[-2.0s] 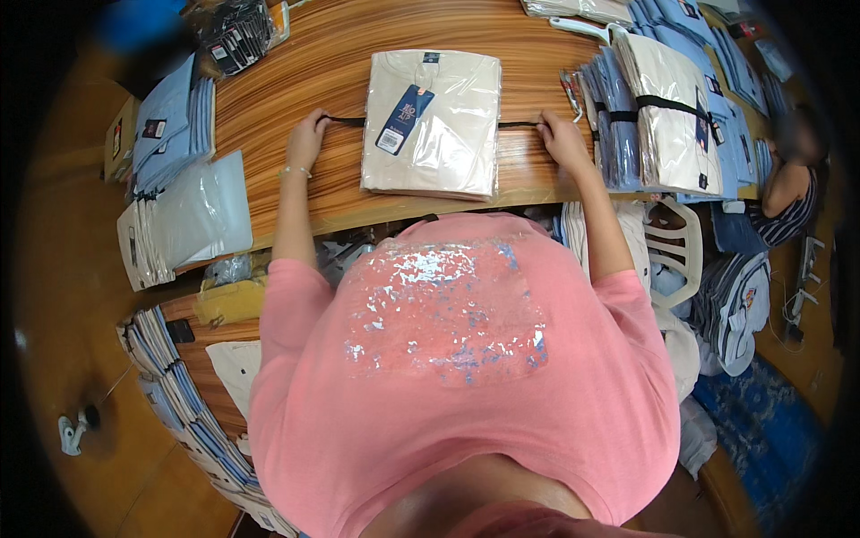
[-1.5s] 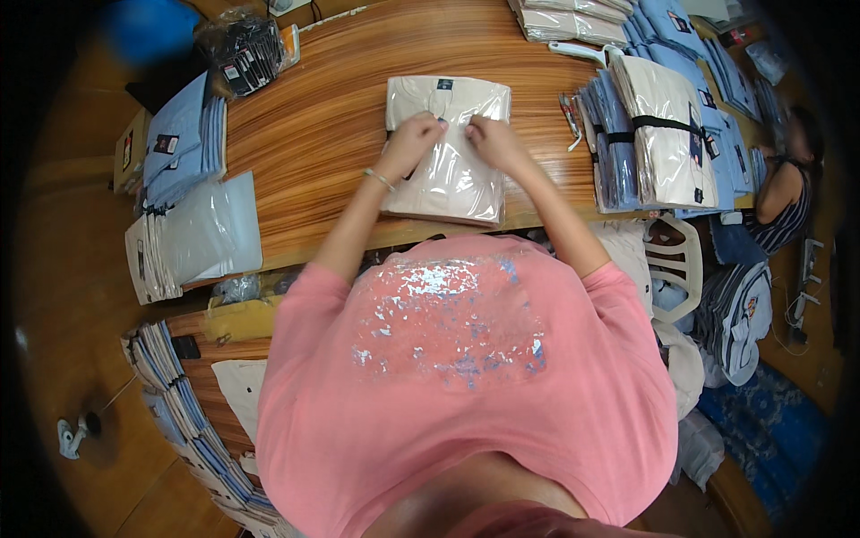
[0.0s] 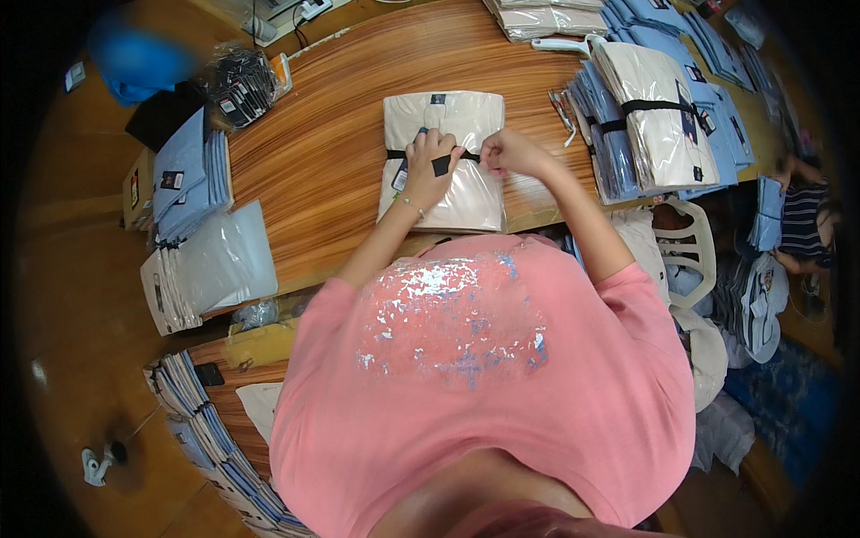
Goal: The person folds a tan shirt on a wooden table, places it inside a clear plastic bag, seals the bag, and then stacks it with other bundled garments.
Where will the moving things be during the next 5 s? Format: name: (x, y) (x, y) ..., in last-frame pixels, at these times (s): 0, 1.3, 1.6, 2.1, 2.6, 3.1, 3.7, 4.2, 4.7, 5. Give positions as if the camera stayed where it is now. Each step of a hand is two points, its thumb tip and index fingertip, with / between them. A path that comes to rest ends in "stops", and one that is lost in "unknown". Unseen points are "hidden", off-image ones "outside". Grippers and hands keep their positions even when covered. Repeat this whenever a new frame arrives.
black fabric strap: (441, 159) (459, 151) (463, 151) (459, 149) (461, 151) (459, 149) (457, 151) (467, 150) (464, 155) (453, 156)
left hand: (459, 152)/(452, 146) (500, 150)/(486, 159) (491, 150)/(482, 162) (500, 159)/(496, 155) (498, 143)/(498, 147) (491, 155)/(493, 152) (489, 148)/(485, 146) (483, 172)/(479, 144) (421, 127)/(405, 115) (391, 138)/(390, 133)
right hand: (484, 165)/(489, 163) (494, 153)/(498, 160) (504, 157)/(506, 160) (513, 143)/(510, 138) (499, 163)/(498, 172) (498, 151)/(490, 148) (494, 153)/(490, 148) (487, 154)/(490, 143) (516, 144)/(517, 148) (488, 144)/(496, 137)

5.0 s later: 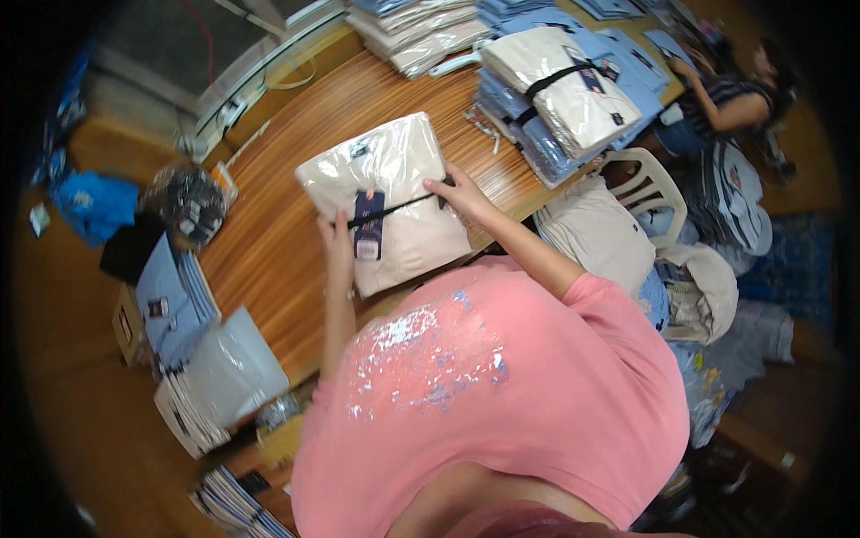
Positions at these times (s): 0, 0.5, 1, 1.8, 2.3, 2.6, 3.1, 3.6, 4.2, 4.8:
stack of bagged tan shirts: (386, 202) (388, 184) (465, 104) (570, 36) (603, 38) (573, 46) (566, 65) (562, 68) (580, 91) (566, 90)
black fabric strap: (399, 206) (411, 212) (448, 119) outside (542, 27) (514, 42) (515, 43) (512, 46) (529, 71) (526, 74)
left hand: (339, 211)/(337, 206) (361, 227)/(331, 207) (378, 129)/(373, 110) (466, 16)/(495, 12) (439, 48)/(505, 34) (468, 10)/(470, 16) (493, 5)/(493, 20) (501, 9)/(493, 21) (568, 46)/(572, 36) (556, 47)/(559, 36)
right hand: (425, 183)/(430, 173) (435, 189)/(438, 154) (513, 82)/(522, 87) (670, 9)/(630, 4) (684, 61)/(644, 21) (670, 75)/(630, 62) (634, 122)/(623, 114) (631, 125)/(614, 118) (580, 62)/(580, 48) (576, 67)/(575, 48)

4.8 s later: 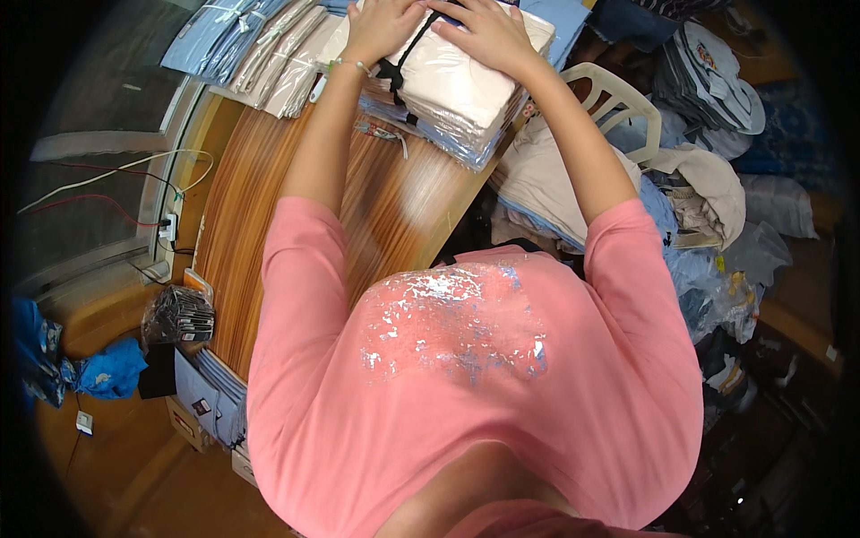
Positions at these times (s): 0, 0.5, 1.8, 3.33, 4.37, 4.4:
stack of bagged tan shirts: (450, 56) (437, 46) (432, 37) stops
black fabric strap: (407, 51) (417, 42) (404, 18) stops
tan buttoned shirt: (564, 175) (564, 175) (566, 187) (602, 184) stops
left hand: (417, 10)/outside (345, 38)/(327, 28) (601, 170)/(606, 164) (607, 173)/(602, 165) (603, 189)/(602, 182) (603, 189)/(602, 182)
right hand: (443, 28)/(436, 2) (520, 39)/(524, 21) (599, 175)/(599, 175) (641, 185)/(643, 182) (634, 201)/(637, 198) (634, 202)/(638, 198)

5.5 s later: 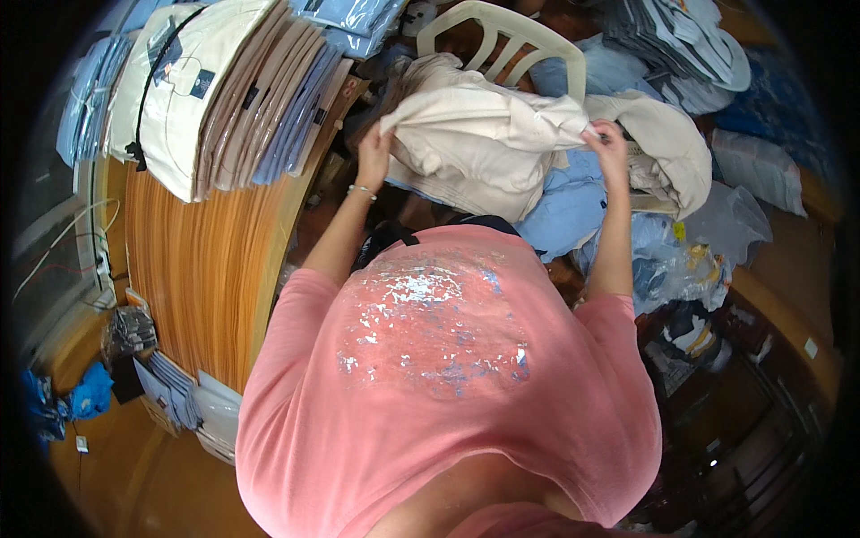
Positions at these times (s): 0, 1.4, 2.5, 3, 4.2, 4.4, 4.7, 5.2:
tan buttoned shirt: (481, 132) (191, 386) (194, 278) (184, 317) (208, 303) (218, 290) stops
left hand: (399, 130)/(399, 128) (144, 399)/(138, 380) (167, 300)/(174, 306) (166, 361)/(162, 353) (187, 319)/(186, 314) (191, 288)/(188, 286) (190, 282)/(188, 282) (189, 278)/(188, 278)
right hand: (578, 136)/(584, 132) (621, 298)/(649, 282) (186, 193)/(186, 192) (121, 188)/(120, 175) (188, 260)/(186, 258) stops

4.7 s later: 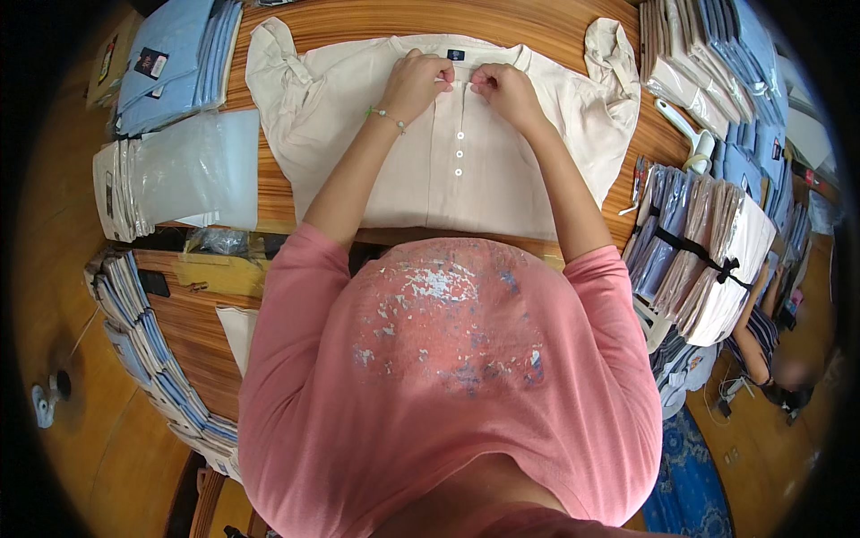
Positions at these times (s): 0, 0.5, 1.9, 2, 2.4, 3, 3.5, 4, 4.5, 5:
tan buttoned shirt: (450, 143) (450, 144) (593, 74) (678, 107) (569, 36) (445, 98) (443, 134) (448, 125) (462, 128) (454, 141)
right hand: (475, 89)/(478, 82) (473, 84)/(473, 79) (811, 219)/(818, 210) unknown

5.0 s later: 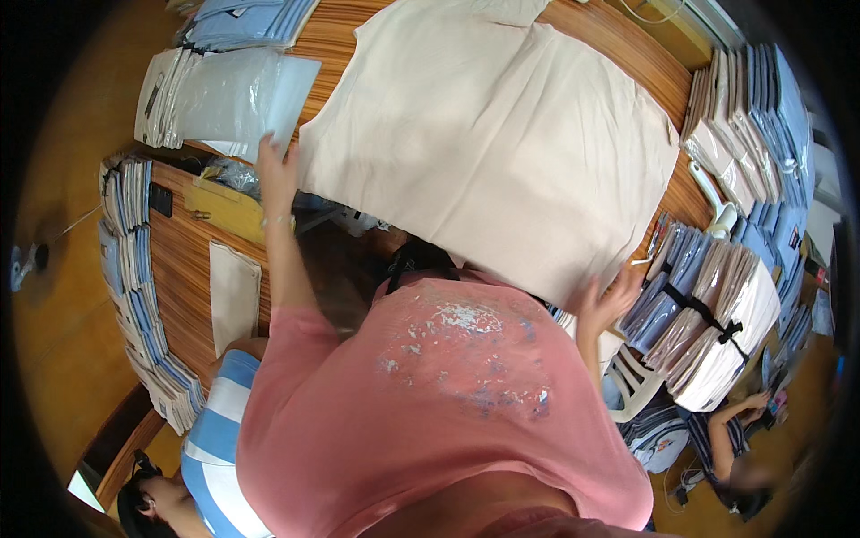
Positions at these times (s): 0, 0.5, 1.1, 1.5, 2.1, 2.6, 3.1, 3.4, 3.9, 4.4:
tan buttoned shirt: (492, 148) (494, 143) (495, 134) (471, 121) (471, 121) (471, 121) (471, 121) (471, 121) (501, 128) (480, 120)
beige cardboard sheet: hidden hidden hidden hidden hidden hidden (188, 95) (264, 90) (475, 137) (453, 112)
left hand: (299, 144)/(283, 132) (352, 30)/(350, 26) (377, 62)/(384, 40) (306, 97)/(287, 78) (244, 140)/(226, 133) (245, 144)/(239, 136) (141, 122)/(144, 117) (317, 61)/(323, 39) (369, 35)/(356, 24) (331, 57)/(324, 39)
right hand: (598, 271)/(626, 258) (623, 154)/(647, 142) (613, 187)/(643, 171) (598, 225)/(632, 211) (557, 209)/(581, 184) (536, 199)/(548, 171) (492, 205)/(496, 170) (393, 145)/(409, 105) (527, 184)/(538, 171) (511, 152)/(525, 135)

